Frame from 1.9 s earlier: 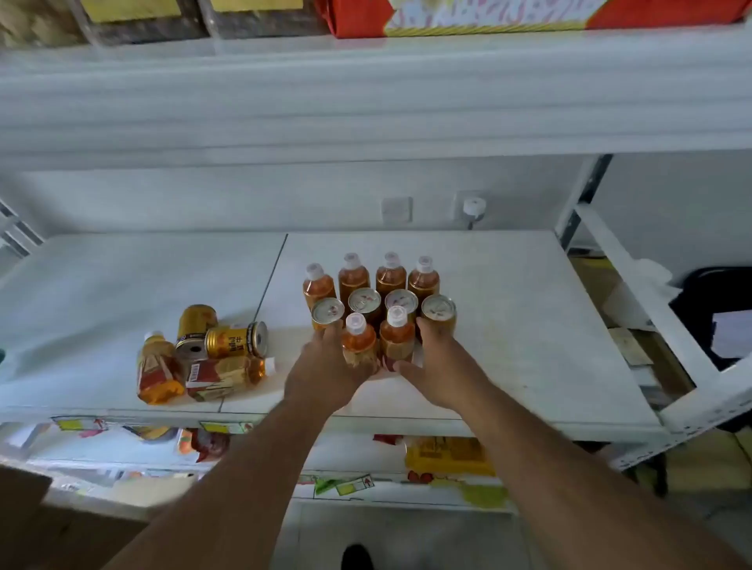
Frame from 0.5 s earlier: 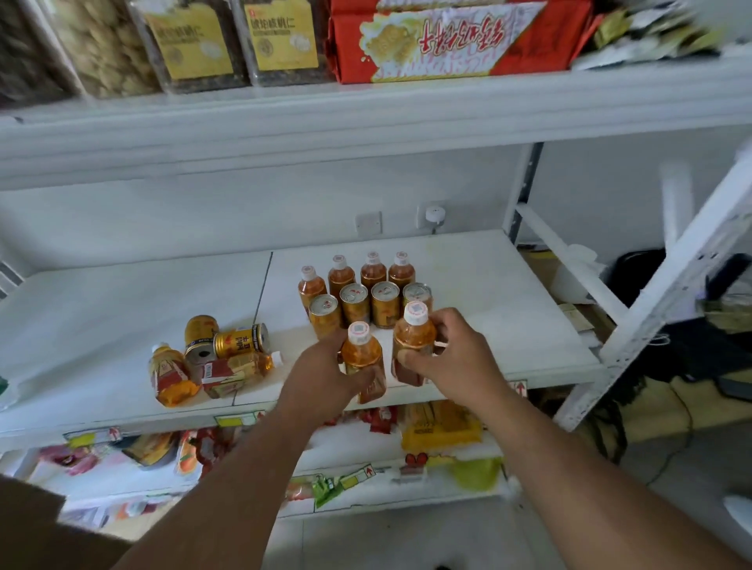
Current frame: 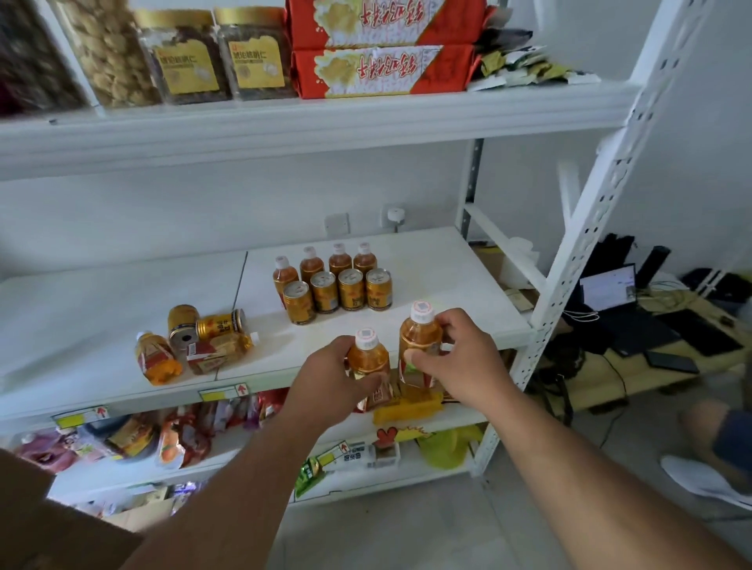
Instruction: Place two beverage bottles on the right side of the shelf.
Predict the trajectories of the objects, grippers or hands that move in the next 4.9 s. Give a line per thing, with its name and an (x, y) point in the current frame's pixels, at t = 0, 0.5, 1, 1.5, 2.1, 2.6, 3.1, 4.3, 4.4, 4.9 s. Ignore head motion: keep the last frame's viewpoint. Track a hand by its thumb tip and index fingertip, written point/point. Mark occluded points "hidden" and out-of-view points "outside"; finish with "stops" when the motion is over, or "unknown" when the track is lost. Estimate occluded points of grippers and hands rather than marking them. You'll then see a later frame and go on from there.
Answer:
amber tea bottle with white cap: (370, 368) (460, 384) (464, 321) (454, 275) (442, 244) (439, 235) (439, 243) stops
amber tea bottle with white cap: (419, 346) (511, 355) (510, 299) (492, 256) (470, 232) (461, 230) (457, 243) stops
left hand: (381, 374)/(367, 346) (479, 391)/(455, 363) (479, 325)/(460, 303) (464, 277)/(448, 257) (449, 244)/(436, 231) (440, 237)/(442, 229) (442, 244)/(439, 235) (449, 266)/(432, 244) (454, 274)/(435, 254) (445, 320)/(422, 298)
right hand: (406, 354)/(429, 328) (503, 365)/(521, 340) (501, 306)/(516, 283) (483, 260)/(498, 239) (463, 234)/(475, 221) (458, 229)/(466, 223) (456, 243)/(462, 231) (461, 263)/(466, 259) (466, 271)/(468, 264) (464, 312)/(465, 293)

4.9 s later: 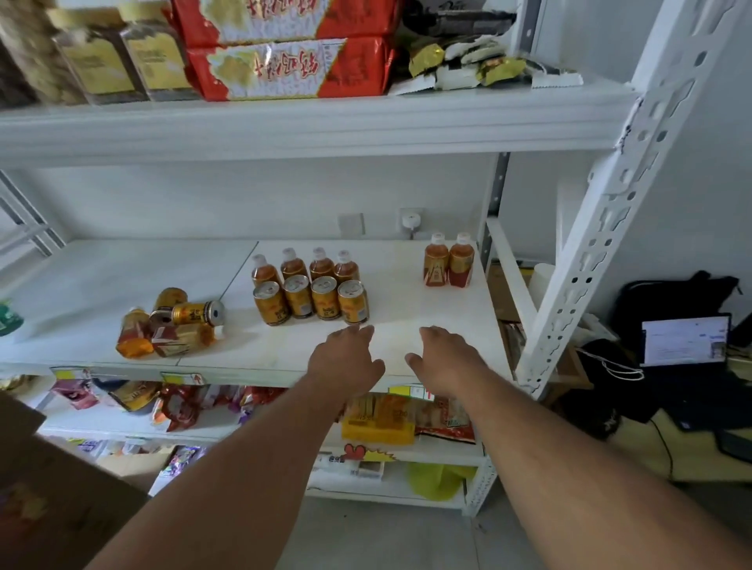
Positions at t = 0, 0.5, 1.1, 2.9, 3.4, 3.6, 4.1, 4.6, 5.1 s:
amber tea bottle with white cap: (321, 266) (321, 266) (321, 266) hidden (314, 232) (305, 236) (289, 274) (258, 334) (248, 413)
amber tea bottle with white cap: (345, 268) (345, 268) (345, 268) (346, 265) (339, 228) (336, 227) (332, 265) (314, 322) (305, 400)
left hand: (381, 358)/(368, 326) (236, 434)/(238, 402) (243, 369)/(242, 337) unknown
right hand: (408, 352)/(423, 329) (293, 421)/(321, 383) (274, 359)/(302, 330) (336, 273)/(343, 264) (330, 226)/(337, 220) (324, 228)/(334, 217) (316, 265)/(332, 246) (292, 324)/(320, 294) (284, 404)/(308, 371)

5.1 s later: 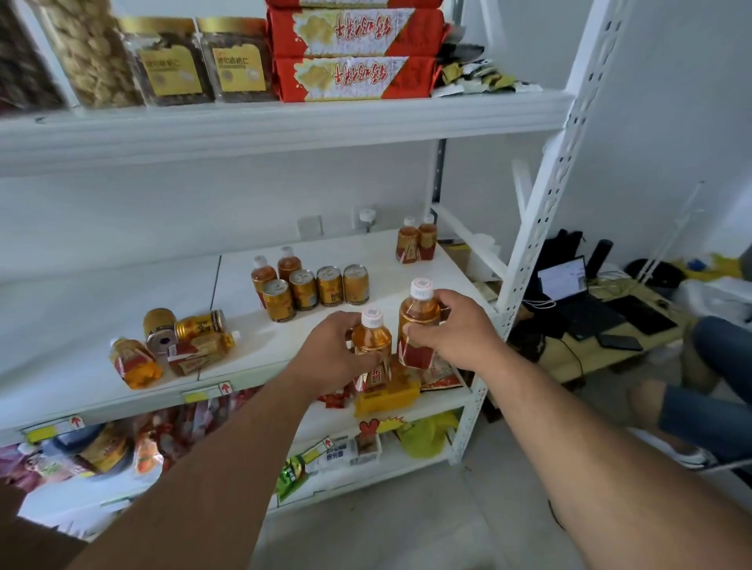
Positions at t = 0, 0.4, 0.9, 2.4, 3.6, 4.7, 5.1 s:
amber tea bottle with white cap: (371, 350) (426, 329) (464, 297) (417, 249) stops
amber tea bottle with white cap: (418, 324) (471, 309) (506, 278) (439, 242) (435, 248) stops
left hand: (382, 357)/(378, 332) (436, 337)/(435, 315) (480, 303)/(468, 286) (422, 249)/(420, 240) (417, 261)/(404, 241) (423, 332)/(396, 305) (344, 400)/(315, 369)
right hand: (407, 329)/(415, 303) (458, 313)/(464, 290) (493, 283)/(498, 259) (425, 241)/(430, 244) (437, 258)/(447, 257) (433, 321)/(430, 294) (359, 378)/(364, 342)

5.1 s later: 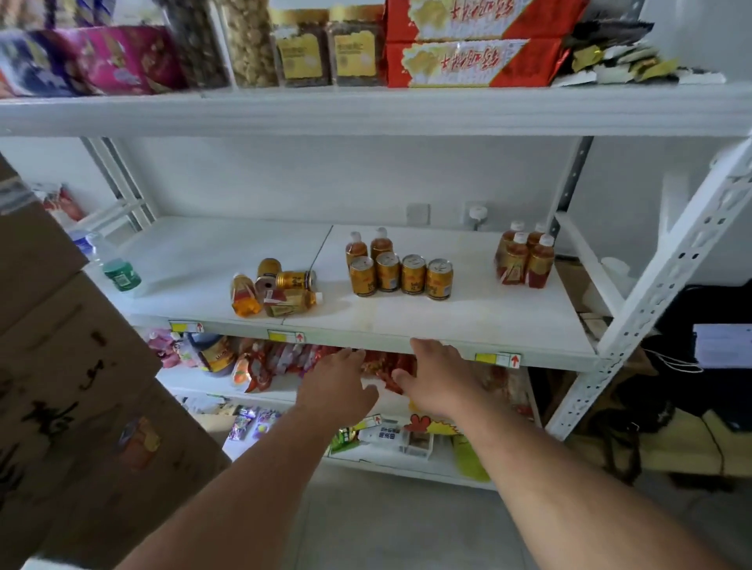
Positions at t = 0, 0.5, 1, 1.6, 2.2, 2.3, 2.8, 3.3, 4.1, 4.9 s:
amber tea bottle with white cap: (356, 249) (356, 249) (356, 249) (356, 249) (356, 251) (355, 251) (347, 238) (342, 230) (372, 282) (428, 358)
amber tea bottle with white cap: (382, 244) (382, 244) (382, 244) (382, 244) (380, 247) (379, 249) (375, 234) (376, 217) (418, 270) (490, 357)
left hand: (375, 382)/(361, 345) (335, 350)/(324, 318) (342, 288)/(330, 268) (344, 251)/(336, 231) (356, 260)/(360, 243) (355, 260)/(361, 242) (348, 237)/(348, 228) (347, 236)/(346, 216) (375, 292)/(376, 264) (428, 371)/(438, 331)
right hand: (394, 367)/(414, 336) (348, 334)/(368, 307) (357, 279)/(374, 270) (372, 243)/(391, 236) (370, 250)/(375, 246) (369, 251)/(374, 249) (368, 229)/(376, 231) (363, 214)/(372, 208) (403, 264)/(417, 252) (469, 349)/(487, 335)

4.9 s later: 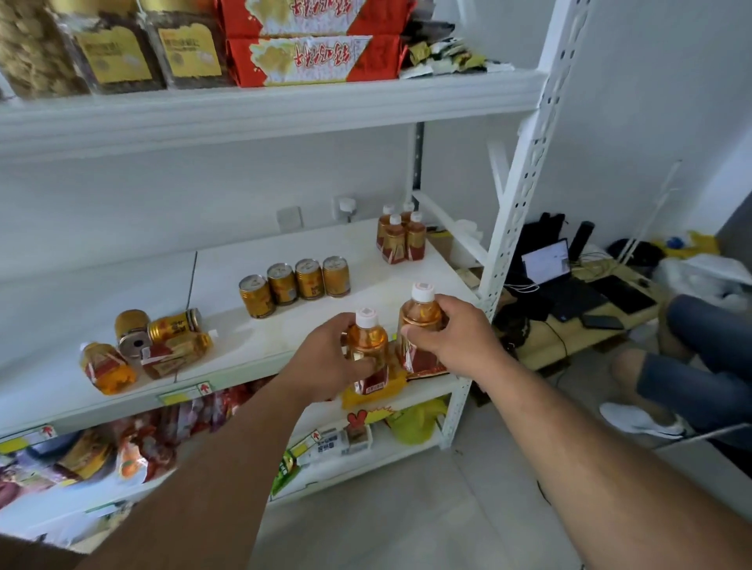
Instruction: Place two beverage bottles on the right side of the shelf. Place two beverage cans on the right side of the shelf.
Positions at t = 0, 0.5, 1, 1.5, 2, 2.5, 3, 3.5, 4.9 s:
amber tea bottle with white cap: (368, 351) (434, 295) (422, 255) (410, 244) (408, 243) (403, 249) stops
amber tea bottle with white cap: (421, 329) (476, 277) (451, 241) (431, 239) (426, 241) stops
left hand: (373, 363)/(368, 323) (444, 304)/(431, 271) (430, 263)/(422, 238) (423, 247)/(413, 228) (420, 244)/(411, 228) (407, 255)/(395, 248) (402, 258)/(385, 243) (406, 270)/(386, 249) (302, 343)/(279, 309)
right hand: (403, 329)/(412, 311) (466, 276)/(471, 261) (442, 237)/(446, 225) (419, 235)/(424, 230) (419, 245)/(423, 234) (416, 252)/(424, 245) (425, 258)/(436, 254) (415, 268)/(416, 248) (318, 329)/(331, 296)

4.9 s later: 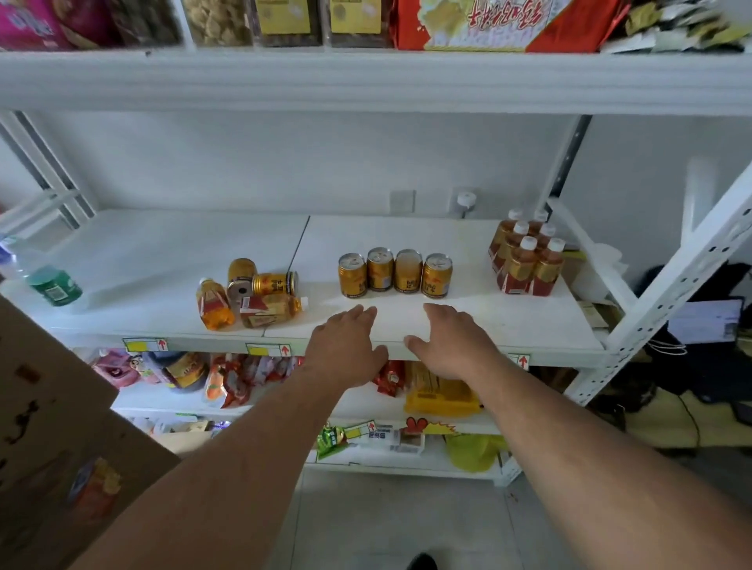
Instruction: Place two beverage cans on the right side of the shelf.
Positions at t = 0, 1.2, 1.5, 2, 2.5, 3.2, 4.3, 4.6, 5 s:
gold drink can: (408, 270) (410, 269) (411, 272) (411, 271) (421, 253) (424, 290) (483, 317) (490, 302) (462, 275)
gold drink can: (436, 275) (438, 273) (436, 275) (440, 273) (455, 251) (471, 279) (533, 300) (536, 286) (501, 264)
left hand: (385, 344)/(371, 300) (415, 269)/(403, 232) (420, 270)/(408, 245) (416, 264)/(408, 245) (430, 254)/(420, 225) (440, 296)/(430, 274) (517, 332)/(493, 289) (527, 312)/(502, 276) (485, 276)/(470, 251)
right hand: (406, 335)/(428, 301) (423, 278)/(457, 255) (418, 279)/(441, 260) (428, 274)/(444, 256) (438, 252)/(455, 232) (461, 283)/(478, 255) (531, 309)/(545, 273) (539, 293)/(549, 259) (498, 266)/(509, 242)

